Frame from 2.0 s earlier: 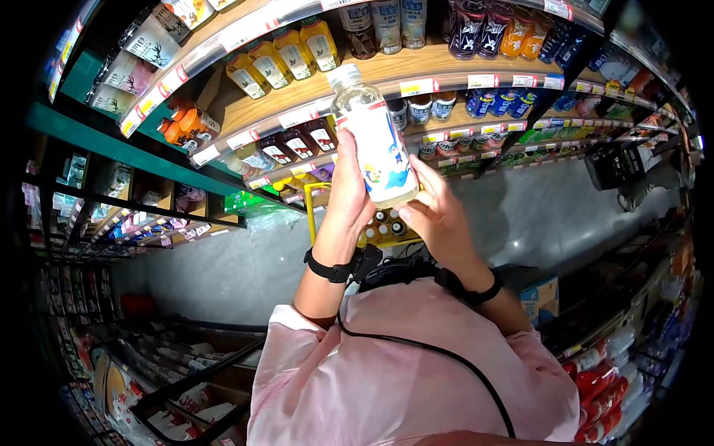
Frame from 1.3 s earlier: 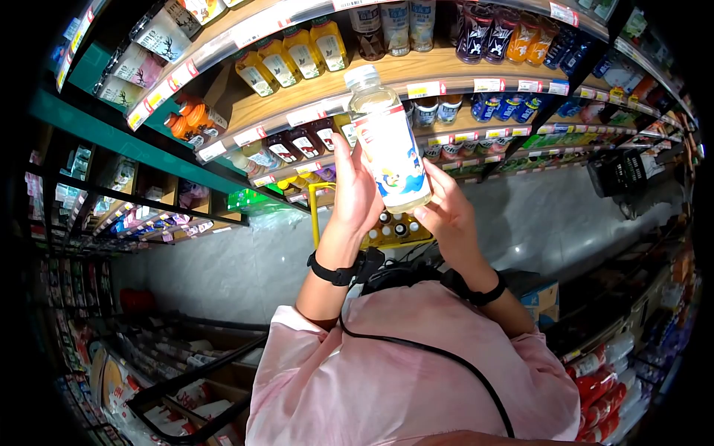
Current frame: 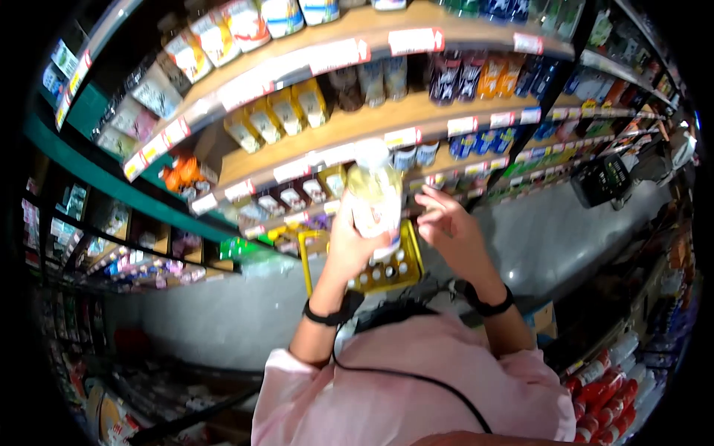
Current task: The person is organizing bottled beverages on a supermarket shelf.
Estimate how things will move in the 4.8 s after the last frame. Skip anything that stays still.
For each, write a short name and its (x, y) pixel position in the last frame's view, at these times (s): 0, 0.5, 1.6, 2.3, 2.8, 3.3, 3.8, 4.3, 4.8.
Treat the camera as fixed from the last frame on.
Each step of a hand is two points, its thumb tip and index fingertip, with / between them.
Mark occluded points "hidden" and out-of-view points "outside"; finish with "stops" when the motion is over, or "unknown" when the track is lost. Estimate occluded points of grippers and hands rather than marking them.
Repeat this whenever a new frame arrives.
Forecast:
pale drink bottle with red-trimmed white and blue label: (375, 198) (397, 216) outside outside outside stops
yellow drink bottle with blue whale label: (319, 9) (319, 9) (319, 9) (319, 9) outside outside (385, 170) (383, 200) (375, 205)
left hand: (394, 229)/(377, 183) (397, 239)/(384, 181) (328, 288)/(330, 284) (342, 292)/(343, 288) (336, 300)/(336, 296) (326, 280)/(327, 268) (397, 246)/(387, 180) (389, 280)/(393, 223) (370, 285)/(380, 220)
right hand: (421, 233)/(422, 193) (403, 236)/(401, 171) outside outside outside outside (350, 138)/(354, 94) (395, 147)/(368, 109) (403, 160)/(370, 108)

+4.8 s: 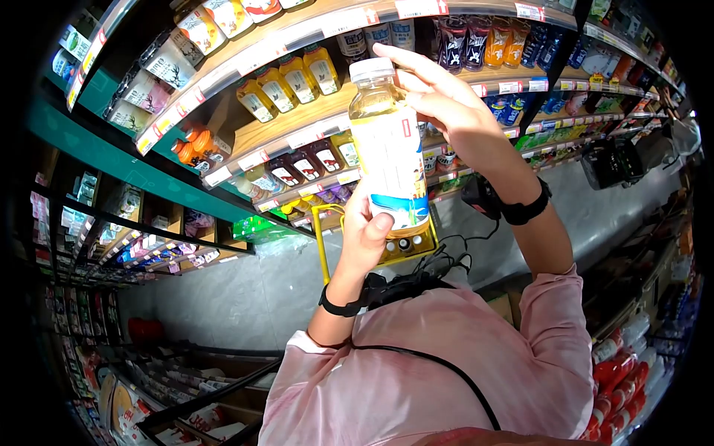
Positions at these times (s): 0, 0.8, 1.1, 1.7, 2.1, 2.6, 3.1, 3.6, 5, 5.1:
yellow drink bottle with blue whale label: (389, 147) (381, 153) (358, 139) outside outside outside outside stops
yellow drink bottle with blue whale label: outside outside outside outside outside outside outside outside (322, 171) (323, 185)
left hand: (387, 215)/(394, 163) (391, 215)/(383, 166) (361, 200)/(358, 160) (320, 209)/(328, 200) (312, 258)/(319, 256) (310, 254)/(316, 252) (318, 251)/(323, 251) (321, 254)/(325, 255) (344, 209)/(314, 152) (328, 213)/(331, 165)
right hand: (414, 90)/(381, 49) (382, 139)/(361, 67) (349, 113)/(336, 50) outside outside outside outside outside (260, 126)/(264, 80) (273, 131)/(275, 98)

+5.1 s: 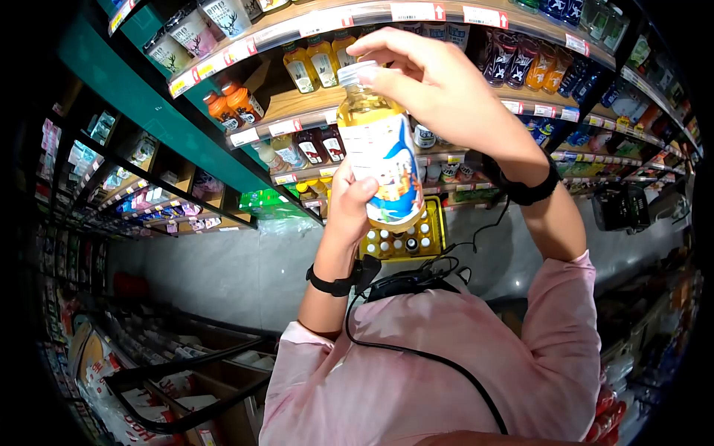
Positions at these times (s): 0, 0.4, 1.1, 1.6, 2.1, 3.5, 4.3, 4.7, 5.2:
yellow drink bottle with blue whale label: (379, 151) (365, 158) (345, 166) (341, 164) (361, 126) outside outside stops
orange drink bottle with red and white label: outside outside outside outside outside outside outside outside (340, 58)
left hand: (384, 176)/(387, 135) (317, 176)/(388, 142) (321, 159)/(391, 135) (314, 162)/(377, 138) (376, 159)/(343, 106) (340, 235)/(341, 226) (339, 244)/(341, 237) (344, 250)/(346, 242) (287, 186)/(301, 132)
right hand: (362, 76)/(364, 51) (385, 88)/(351, 64) (357, 118)/(335, 71) (350, 123)/(328, 78) (367, 109)/(336, 38) outside outside outside outside

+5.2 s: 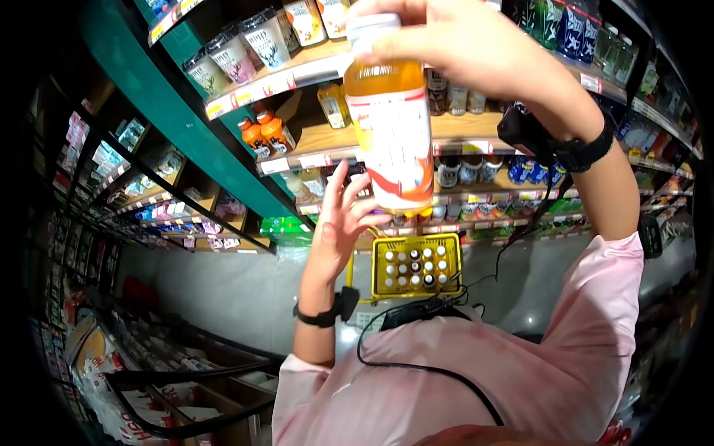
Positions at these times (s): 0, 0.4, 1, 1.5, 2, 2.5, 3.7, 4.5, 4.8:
orange drink bottle with red and white label: (390, 120) (400, 171) (393, 186) (390, 172) (376, 1) (363, 5) (366, 11) stops
yellow drink bottle with orange fruit label: (334, 16) (334, 16) (334, 16) (334, 16) (334, 16) (334, 16) (334, 16) (329, 20) outside
left hand: (332, 228)/(341, 176) (392, 232)/(414, 193) (347, 225)/(411, 205) (395, 228)/(380, 183) (361, 249)/(359, 237) (338, 286)/(341, 281) (346, 276)/(352, 273) (350, 269)/(356, 267) (344, 265)/(356, 261)
right hand: (372, 35)/(370, 33) (398, 112)/(392, 94) (389, 113)/(383, 113) (404, 178)/(365, 99) outside outside outside outside outside

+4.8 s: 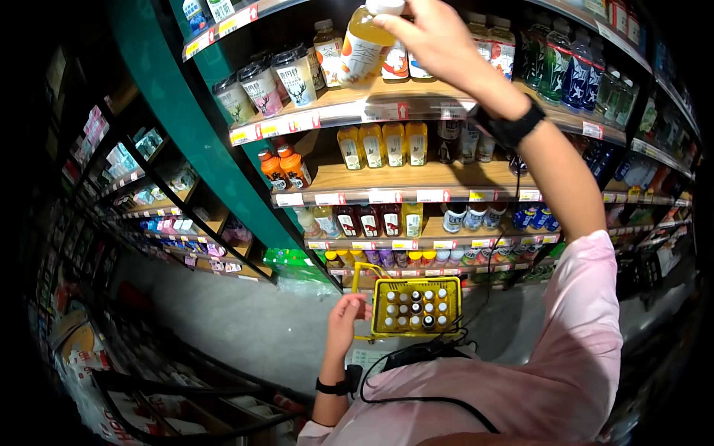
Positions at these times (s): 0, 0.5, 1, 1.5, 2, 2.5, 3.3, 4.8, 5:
yellow drink bottle with orange fruit label: (366, 43) (396, 215) (414, 230) (416, 232) (417, 230) (386, 177) (357, 53) (362, 54) (362, 49)
left hand: (354, 296)/(365, 293) (380, 281)/(409, 242) (392, 287)/(433, 263) (397, 287)/(431, 264) (429, 293)/(415, 250) (386, 249)/(361, 214) (311, 321)/(317, 325) (326, 316)/(334, 318) (328, 318)/(336, 320)
right hand: (380, 15)/(375, 10) (401, 172)/(383, 143) (413, 171)/(393, 155) (415, 172)/(394, 151) (423, 185)/(400, 154) (409, 182)/(386, 114) (349, 40)/(342, 15) (357, 35)/(364, 28) (356, 38)/(364, 29)

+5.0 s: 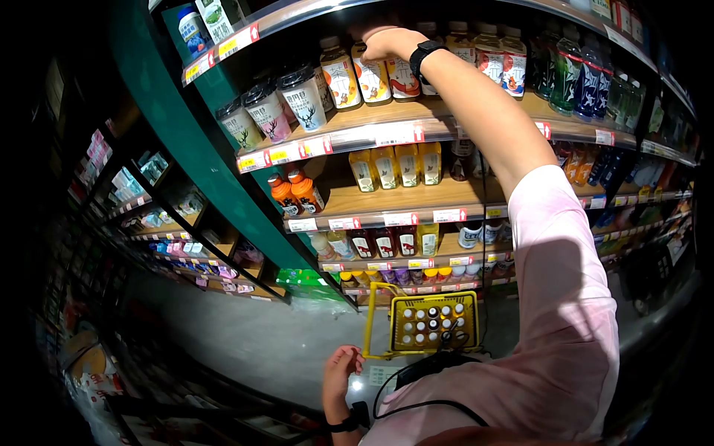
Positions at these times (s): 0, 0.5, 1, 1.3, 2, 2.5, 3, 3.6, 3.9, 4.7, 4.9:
left hand: (349, 347)/(357, 348) (374, 344)/(381, 346) (411, 352)/(405, 355) (411, 373)/(409, 376) (500, 312)/(501, 307) (510, 70)/(524, 21) (491, 67)/(500, 18) (491, 64)/(501, 21) stops
right hand: (365, 56)/(372, 46) (416, 137)/(403, 111) (511, 337)/(510, 334) (496, 372)/(494, 370) (535, 337)/(532, 334) (558, 93)/(563, 61) (514, 71)/(523, 53) (519, 68)/(524, 58) (518, 71)/(522, 59) (521, 76)/(525, 56) (550, 120)/(550, 91)

